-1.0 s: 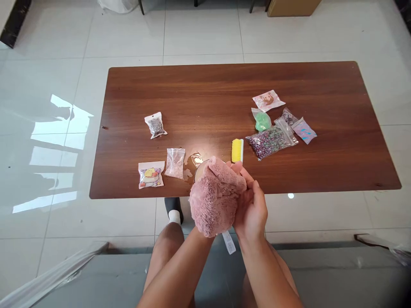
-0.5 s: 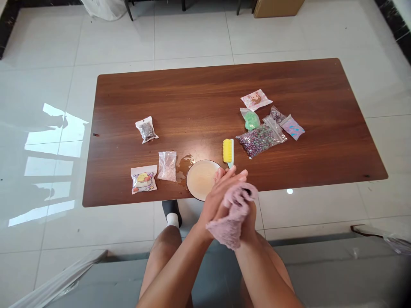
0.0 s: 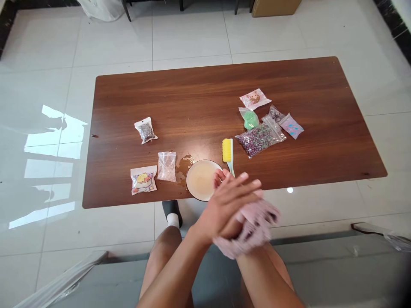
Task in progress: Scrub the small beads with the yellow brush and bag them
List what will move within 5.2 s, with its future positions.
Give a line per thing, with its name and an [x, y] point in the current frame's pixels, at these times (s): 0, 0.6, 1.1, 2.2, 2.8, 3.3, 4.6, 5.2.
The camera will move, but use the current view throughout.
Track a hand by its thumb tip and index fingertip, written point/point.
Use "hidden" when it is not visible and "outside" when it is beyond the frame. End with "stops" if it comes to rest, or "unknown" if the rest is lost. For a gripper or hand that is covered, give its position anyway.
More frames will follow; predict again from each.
pink fluffy cloth: [252, 227] [201, 193] [207, 203] [211, 195] [201, 139] [196, 141] stops
small clear zip bag of pale pink beads: [166, 166] [166, 166] [166, 166] [166, 166] [166, 166] [166, 166] [173, 193] [212, 196]
left hand: [248, 211]/[264, 191] [184, 174]/[198, 159] [187, 179]/[213, 166] [203, 172]/[203, 172] [202, 137]/[197, 133] [192, 143]/[194, 133] [172, 206]/[177, 171] [215, 202]/[215, 188]
right hand: [235, 182]/[233, 171] [232, 181]/[226, 173] [238, 181]/[232, 176] [243, 178]/[239, 173] [243, 177]/[241, 172] [243, 184]/[241, 178] [242, 174]/[239, 171] [240, 177]/[237, 168]

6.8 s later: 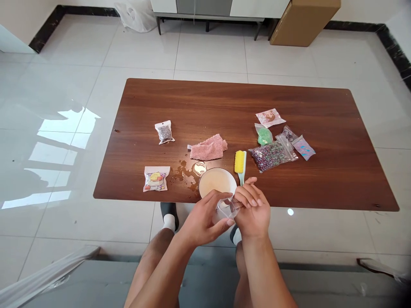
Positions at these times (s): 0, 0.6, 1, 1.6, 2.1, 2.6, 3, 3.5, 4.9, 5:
right hand: [250, 187]/[257, 181] [258, 186]/[261, 195] [273, 188]/[261, 205] [261, 186]/[255, 211] [266, 192]/[255, 194] [265, 195]/[255, 188] [262, 195]/[252, 184] [258, 195]/[250, 184] [238, 197]/[232, 184] [245, 197]/[236, 184]

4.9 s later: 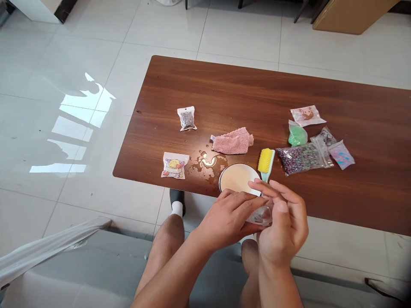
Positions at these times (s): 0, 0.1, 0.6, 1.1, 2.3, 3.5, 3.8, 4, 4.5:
small clear zip bag of pale pink beads: [261, 215] [261, 215] [203, 164] [210, 149] [226, 149] stops
left hand: [271, 228]/[268, 201] [271, 231]/[268, 200] [210, 167]/[203, 152] [214, 153]/[202, 137] [215, 156]/[213, 148] [262, 199]/[248, 195] [263, 199]/[248, 197] [264, 199]/[247, 198] [262, 192]/[246, 199]
right hand: [281, 201]/[273, 185] [289, 202]/[277, 186] [294, 184]/[284, 177] [269, 188]/[267, 179] [265, 189]/[266, 180] stops

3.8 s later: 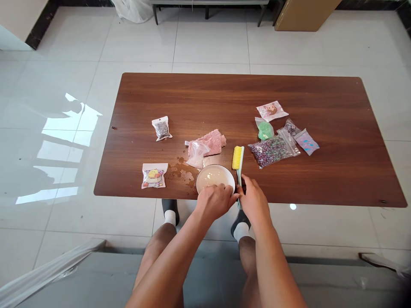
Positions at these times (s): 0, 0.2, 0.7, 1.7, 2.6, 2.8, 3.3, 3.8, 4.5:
yellow-bristled brush: [239, 169] [239, 168] [240, 168] [247, 168] [218, 188] [212, 188] [214, 185] [220, 189] [213, 186]
left hand: [238, 195]/[227, 194] [239, 195]/[226, 196] [236, 188]/[224, 198] [196, 162]/[195, 174] [201, 163]/[205, 153] [198, 164]/[204, 155] [196, 165]/[209, 161] [197, 164]/[198, 171] [201, 163]/[211, 159]
right hand: [240, 185]/[240, 175] [241, 185]/[241, 175] [241, 185]/[241, 174] [246, 182]/[246, 175] [226, 207]/[220, 185] [219, 209]/[212, 188] [219, 209]/[215, 186] [228, 211]/[224, 188] [222, 211]/[214, 188]

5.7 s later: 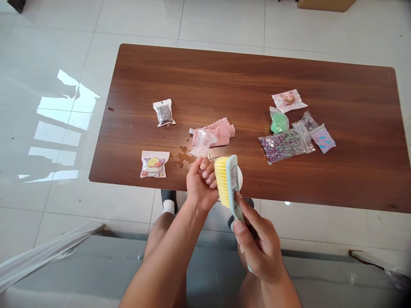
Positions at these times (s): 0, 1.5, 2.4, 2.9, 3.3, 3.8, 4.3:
yellow-bristled brush: [232, 193] [232, 191] [246, 190] [227, 183] [229, 185] [224, 182] [225, 185]
left hand: [203, 156]/[203, 170] [205, 156]/[209, 162] [209, 157]/[209, 165] [214, 157]/[223, 148] [213, 158]/[222, 151] stops
right hand: [236, 222]/[229, 194] [235, 221]/[229, 193] [254, 210]/[246, 185] [231, 208]/[227, 184] [234, 209]/[229, 185] [231, 207]/[225, 183] [230, 210]/[224, 185]

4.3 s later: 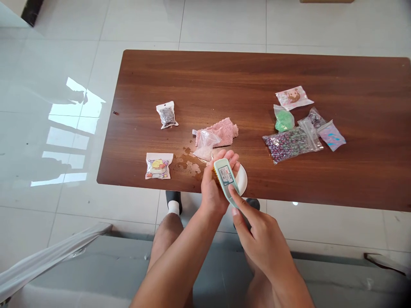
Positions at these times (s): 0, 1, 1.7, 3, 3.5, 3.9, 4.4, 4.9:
yellow-bristled brush: [229, 185] [241, 186] [226, 176] [228, 179] [221, 184] [222, 184] [229, 184] [223, 186]
left hand: [214, 158]/[221, 151] [214, 158]/[218, 158] [207, 156]/[224, 151] [205, 159]/[225, 156] [208, 159]/[222, 154] [207, 158]/[221, 155] [209, 161]/[218, 157] [211, 160]/[220, 158]
right hand: [234, 210]/[227, 184] [244, 208]/[241, 184] [233, 203]/[227, 179] [235, 203]/[229, 181] [228, 207]/[221, 184] [231, 209]/[222, 186] [236, 208]/[229, 185] [233, 211]/[224, 188]

